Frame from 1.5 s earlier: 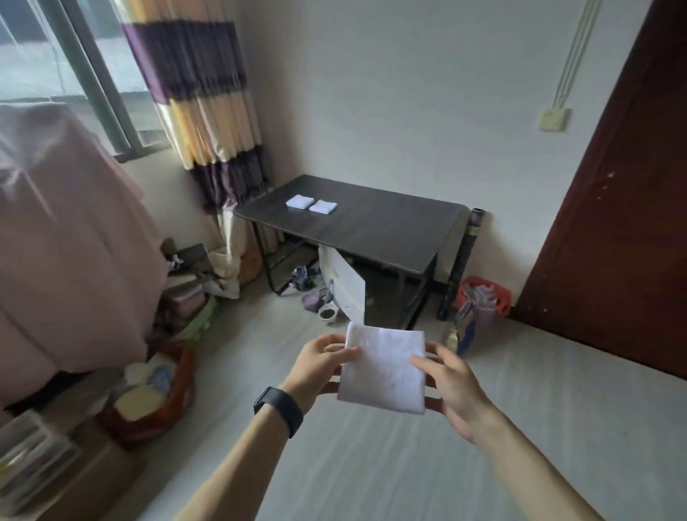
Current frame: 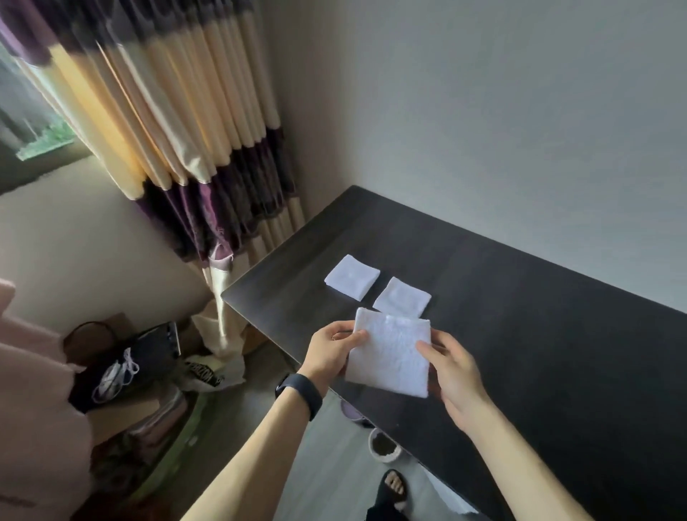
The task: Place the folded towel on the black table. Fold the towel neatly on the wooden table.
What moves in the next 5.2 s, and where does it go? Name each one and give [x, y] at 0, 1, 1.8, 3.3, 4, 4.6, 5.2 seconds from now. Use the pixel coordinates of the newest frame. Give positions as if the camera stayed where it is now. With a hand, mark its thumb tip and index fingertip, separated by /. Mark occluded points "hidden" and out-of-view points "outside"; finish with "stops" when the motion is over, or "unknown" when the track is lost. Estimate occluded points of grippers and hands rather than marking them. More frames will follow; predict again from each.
white towel: [390, 352] [402, 298] [403, 300] hidden hidden hidden hidden
left hand: [367, 328]/[366, 330] [391, 281]/[389, 284] [397, 297]/[401, 285] unknown
right hand: [416, 340]/[418, 331] [422, 298]/[425, 302] [411, 303]/[427, 299] unknown

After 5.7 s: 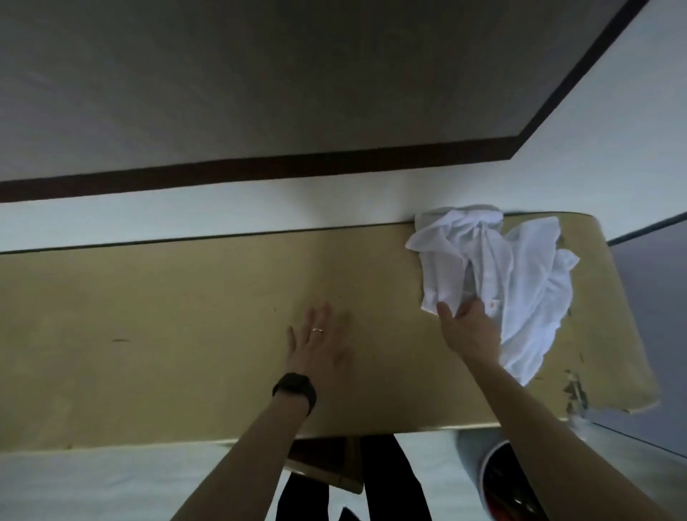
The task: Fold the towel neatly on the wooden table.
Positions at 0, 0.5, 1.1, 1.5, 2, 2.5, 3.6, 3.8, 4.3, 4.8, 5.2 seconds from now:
white towel: [481, 263] [463, 247] [293, 362] [284, 364] [248, 295] [279, 384] [283, 361] [284, 362] [286, 360] [282, 342] [291, 347]
left hand: [347, 344]/[340, 306] [373, 311]/[360, 264] [265, 336]/[278, 322] [187, 329]/[199, 323] [137, 302]/[148, 288] [200, 460]/[210, 446] [228, 330]/[229, 329] [228, 331]/[229, 328] [264, 362]/[265, 331] [256, 390]/[259, 371] [269, 440]/[270, 394]
right hand: [443, 302]/[456, 311] [469, 218]/[475, 236] [382, 321]/[370, 292] [358, 334]/[362, 325] [352, 286]/[348, 275] [353, 447]/[347, 437] [344, 327]/[343, 325] [346, 328]/[349, 323] [305, 365]/[330, 338] [273, 316]/[265, 297] [292, 445]/[305, 392]

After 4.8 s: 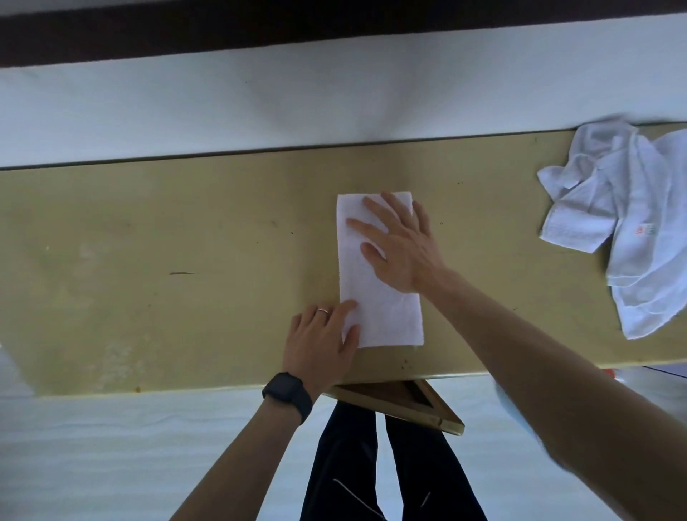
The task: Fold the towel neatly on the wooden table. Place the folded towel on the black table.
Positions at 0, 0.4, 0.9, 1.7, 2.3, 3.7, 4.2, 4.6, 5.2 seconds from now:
white towel: [378, 274] [384, 281] [381, 318] [377, 278] [374, 276] [287, 405] hidden hidden hidden
left hand: [353, 327]/[349, 307] [364, 381]/[362, 332] [351, 373]/[362, 366] [343, 251]/[344, 262] [364, 285]/[353, 249] [260, 378]/[253, 368] unknown
right hand: [367, 243]/[353, 221] [395, 386]/[406, 330] [429, 372]/[414, 364] [408, 245]/[412, 255] [387, 281]/[398, 246] [330, 335]/[341, 321] unknown

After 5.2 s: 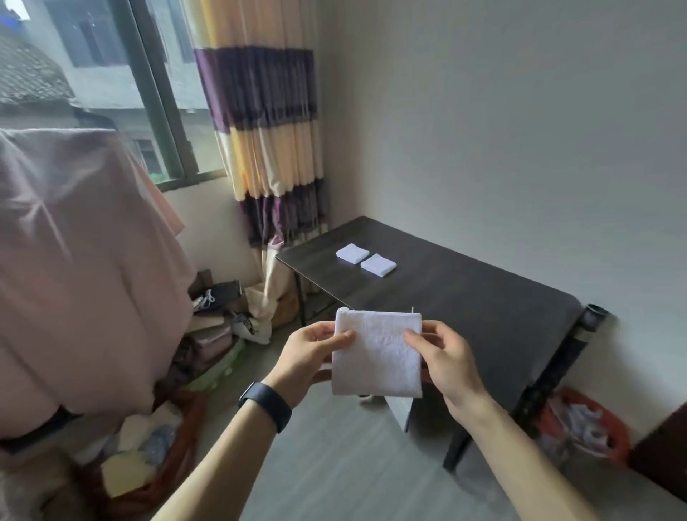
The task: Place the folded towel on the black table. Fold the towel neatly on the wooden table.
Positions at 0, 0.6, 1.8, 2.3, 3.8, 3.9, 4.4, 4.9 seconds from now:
white towel: [377, 353] [318, 246] [346, 235] [349, 240] [348, 235] [348, 235] hidden hidden
left hand: [355, 332]/[356, 332] [310, 242]/[310, 245] [345, 237]/[345, 238] [348, 242]/[347, 243] [398, 246]/[413, 240] [416, 253]/[434, 247] [533, 358]/[600, 359] unknown
right hand: [406, 330]/[407, 330] [338, 247]/[339, 247] [356, 245]/[360, 246] [361, 251]/[366, 253] [409, 252]/[421, 251] [426, 262]/[441, 262] [506, 398]/[557, 433] unknown

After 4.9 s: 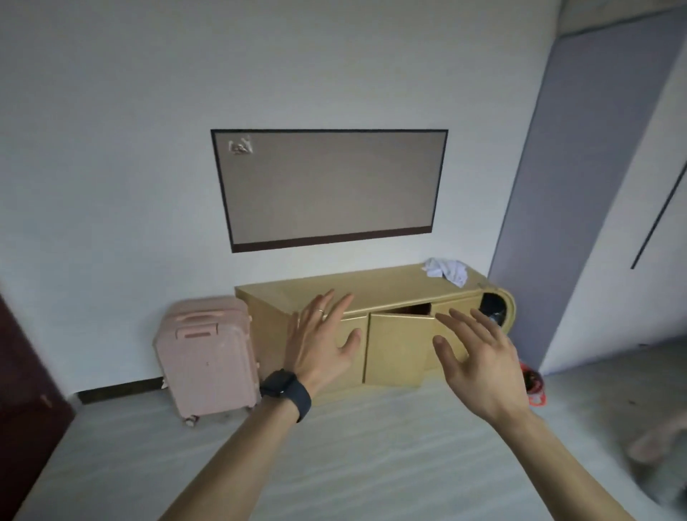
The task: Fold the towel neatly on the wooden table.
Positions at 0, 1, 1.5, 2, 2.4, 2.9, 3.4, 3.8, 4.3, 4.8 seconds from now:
white towel: [434, 267] [434, 267] [434, 267] [431, 266] [430, 257] [416, 239] [403, 253] [393, 250] [390, 256] [395, 285]
left hand: [358, 329]/[351, 293] [416, 247]/[413, 237] [413, 261]/[409, 257] [404, 281]/[397, 276] [402, 282]/[396, 277] [414, 236]/[411, 238] [387, 242]/[386, 246] [375, 238]/[374, 241] [375, 254]/[374, 258] [382, 289]/[383, 290]
right hand: [440, 340]/[438, 320] [451, 253]/[452, 246] [437, 259]/[437, 259] [425, 269]/[432, 272] [430, 256]/[431, 260] [423, 220]/[423, 220] [417, 247]/[417, 246] [411, 238]/[409, 238] [414, 256]/[412, 255] [419, 286]/[418, 287]

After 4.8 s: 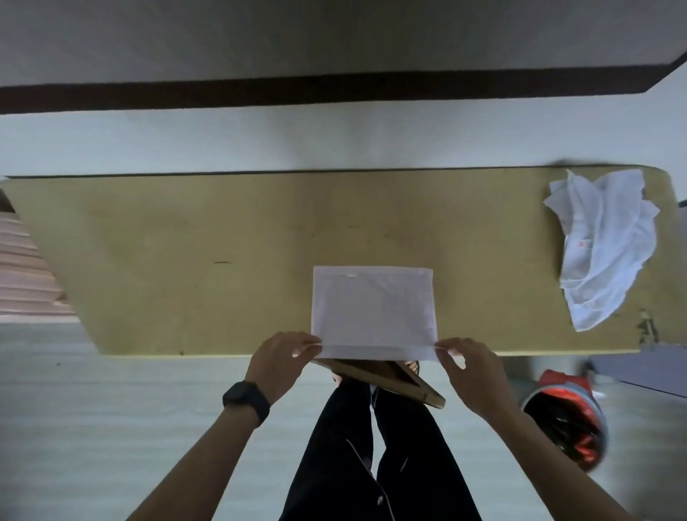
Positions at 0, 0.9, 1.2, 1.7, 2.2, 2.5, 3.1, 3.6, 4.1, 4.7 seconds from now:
white towel: [374, 313] [373, 292] [375, 293] [377, 295] [377, 294] [378, 296] [380, 294] [371, 294] [369, 269] [372, 306]
left hand: [318, 347]/[321, 344] [318, 265]/[319, 263] [320, 269]/[318, 264] [362, 264]/[361, 267] [360, 257]/[360, 263] [365, 263]/[363, 267] [357, 261]/[358, 260] [345, 296]/[341, 270] [349, 321]/[347, 308] [339, 346]/[355, 348]
right hand: [439, 352]/[435, 348] [433, 265]/[429, 265] [430, 268]/[433, 261] [403, 267]/[403, 267] [405, 265]/[403, 266] [406, 266]/[404, 266] [411, 266]/[410, 262] [396, 294]/[416, 270] [361, 251]/[355, 231] [388, 364]/[391, 345]

